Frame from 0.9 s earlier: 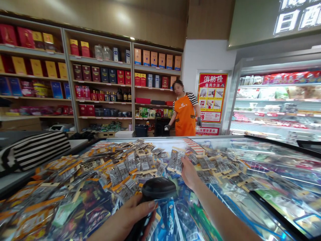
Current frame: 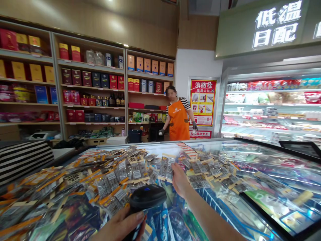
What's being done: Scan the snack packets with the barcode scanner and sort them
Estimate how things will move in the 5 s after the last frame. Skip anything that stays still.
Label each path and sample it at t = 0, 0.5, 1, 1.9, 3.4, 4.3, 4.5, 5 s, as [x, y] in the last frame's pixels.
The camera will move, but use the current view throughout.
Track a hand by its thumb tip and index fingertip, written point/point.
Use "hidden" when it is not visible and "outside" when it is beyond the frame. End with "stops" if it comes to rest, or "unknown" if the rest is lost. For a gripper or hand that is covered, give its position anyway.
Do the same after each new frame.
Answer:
black and yellow barcode scanner: [134, 204] [127, 199] [112, 206] [112, 235] [156, 231] outside outside outside
clear snack packet with beige ends: [167, 167] [188, 171] hidden hidden hidden hidden hidden hidden
clear snack packet with beige ends: hidden hidden hidden [164, 175] [178, 173] [187, 166] hidden hidden
clear snack packet with beige ends: hidden hidden hidden hidden hidden hidden [139, 227] [160, 199]
right hand: [172, 164]/[169, 161] [191, 165]/[190, 158] [182, 169]/[181, 165] [166, 168]/[164, 166] [183, 166]/[181, 160] [190, 172]/[190, 167] [140, 228]/[151, 224] [167, 189]/[166, 190]

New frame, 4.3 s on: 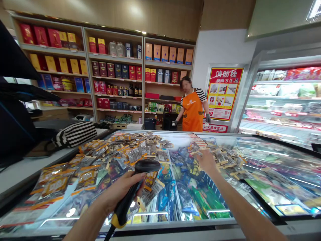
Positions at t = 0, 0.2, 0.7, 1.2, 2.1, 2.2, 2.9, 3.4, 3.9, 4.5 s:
black and yellow barcode scanner: [137, 183] [127, 187] [131, 191] [151, 191] [157, 186] [157, 185] [151, 185] [148, 186] [155, 184] [160, 183]
clear snack packet with beige ends: hidden [157, 181] [172, 169] [183, 161] [185, 159] [185, 159] [185, 159] [182, 159] [183, 159] [186, 156]
left hand: [147, 172]/[144, 181] [137, 176]/[135, 184] [138, 181]/[135, 190] [158, 187]/[155, 195] [164, 182]/[160, 192] [163, 182]/[160, 190] [158, 181]/[155, 185] [155, 183]/[153, 186] [159, 182]/[158, 188] [163, 183]/[161, 189]
right hand: [197, 155]/[198, 152] [158, 181]/[165, 182] [177, 163]/[176, 164] [189, 152]/[187, 155] [189, 150]/[188, 153] [189, 150]/[188, 153] [189, 150]/[188, 153] [185, 149]/[185, 152] [186, 148]/[186, 152] [189, 146]/[189, 150]

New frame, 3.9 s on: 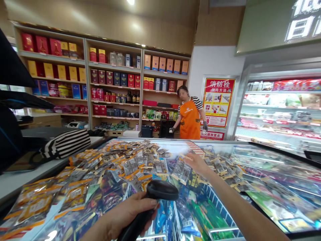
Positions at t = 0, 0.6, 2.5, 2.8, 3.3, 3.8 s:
black and yellow barcode scanner: [152, 203] [157, 201] [133, 202] [152, 209] [153, 208] [149, 192]
left hand: [157, 201]/[155, 207] [161, 202]/[159, 209] [136, 200]/[136, 212] [158, 205]/[158, 211] [159, 192]/[161, 210] [159, 187]/[157, 194]
right hand: [184, 159]/[185, 163] [187, 157]/[188, 161] [180, 177]/[179, 174] unknown

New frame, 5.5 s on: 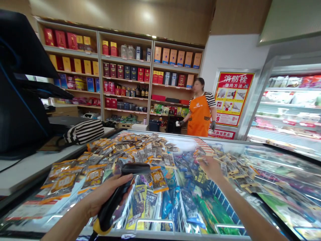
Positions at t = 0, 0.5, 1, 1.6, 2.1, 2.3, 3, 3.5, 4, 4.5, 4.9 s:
black and yellow barcode scanner: [123, 185] [114, 187] [131, 185] [143, 184] [139, 187] [144, 187] [155, 191] [150, 187] [141, 187] [151, 188] [149, 186]
clear snack packet with orange ends: [159, 179] [151, 173] [188, 162] [193, 163] [190, 167] [195, 165] [192, 161] [182, 162] [183, 173] [187, 157] [186, 156]
left hand: [133, 174]/[133, 187] [123, 177]/[122, 192] [140, 177]/[138, 187] [150, 179]/[146, 188] [146, 179]/[143, 190] [151, 181]/[147, 192] [161, 186]/[158, 194] [158, 182]/[152, 191] [149, 180]/[145, 191] [158, 181]/[155, 192] [157, 179]/[153, 190]
right hand: [200, 162]/[202, 157] [164, 182]/[162, 175] [193, 161]/[190, 161] [196, 162]/[196, 158] [196, 168]/[194, 168] [200, 158]/[197, 158] [192, 152]/[192, 155] [187, 167]/[184, 166] [186, 181]/[182, 173] [192, 155]/[189, 162] [190, 154]/[186, 160]

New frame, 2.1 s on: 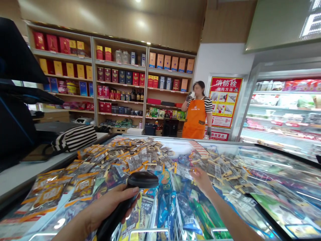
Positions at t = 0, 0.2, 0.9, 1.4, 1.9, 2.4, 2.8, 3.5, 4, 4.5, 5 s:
black and yellow barcode scanner: [131, 195] [136, 195] [148, 198] [143, 195] [133, 195] [144, 195] [142, 194] [141, 192] [117, 192] [106, 193] [129, 192]
clear snack packet with orange ends: [185, 171] [189, 169] [185, 165] [176, 166] [178, 177] [181, 161] [180, 160] [184, 159] [222, 163] hidden hidden
clear snack packet with beige ends: [169, 163] [169, 163] [169, 163] [169, 163] [169, 163] [169, 163] [169, 163] [169, 163] [169, 163] [166, 162] [183, 160]
left hand: [139, 186]/[135, 198] [144, 188]/[140, 200] [155, 193]/[151, 201] [151, 188]/[145, 199] [142, 187]/[137, 199] [151, 188]/[148, 199] [149, 186]/[145, 197] [149, 184]/[147, 195] [127, 181]/[125, 194] [114, 182]/[112, 197] [136, 184]/[133, 195]
right hand: [190, 171]/[189, 171] [194, 161]/[191, 161] [186, 155]/[186, 158] [182, 171]/[180, 170] [181, 185]/[177, 178] [186, 159]/[184, 165] [185, 158]/[181, 164] [188, 156]/[187, 163] [221, 159]/[228, 157] [169, 165]/[174, 165] [189, 156]/[187, 155]

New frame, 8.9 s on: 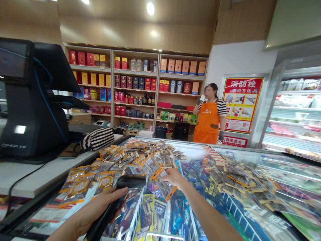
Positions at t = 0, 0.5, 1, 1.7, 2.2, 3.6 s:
black and yellow barcode scanner: [120, 197] [147, 194] [168, 198] [168, 198] [166, 197] [148, 188]
clear snack packet with orange ends: [165, 187] [195, 169] [205, 165] [203, 164] [203, 165] [229, 168]
left hand: [129, 186]/[126, 199] [154, 186]/[150, 196] [175, 193]/[171, 203] [176, 194]/[171, 202] [175, 190]/[171, 200] [156, 179]/[155, 193]
right hand: [163, 179]/[164, 178] [194, 162]/[193, 162] [205, 159]/[204, 157] [204, 159]/[203, 157] [203, 159]/[203, 156] [232, 162]/[229, 161]

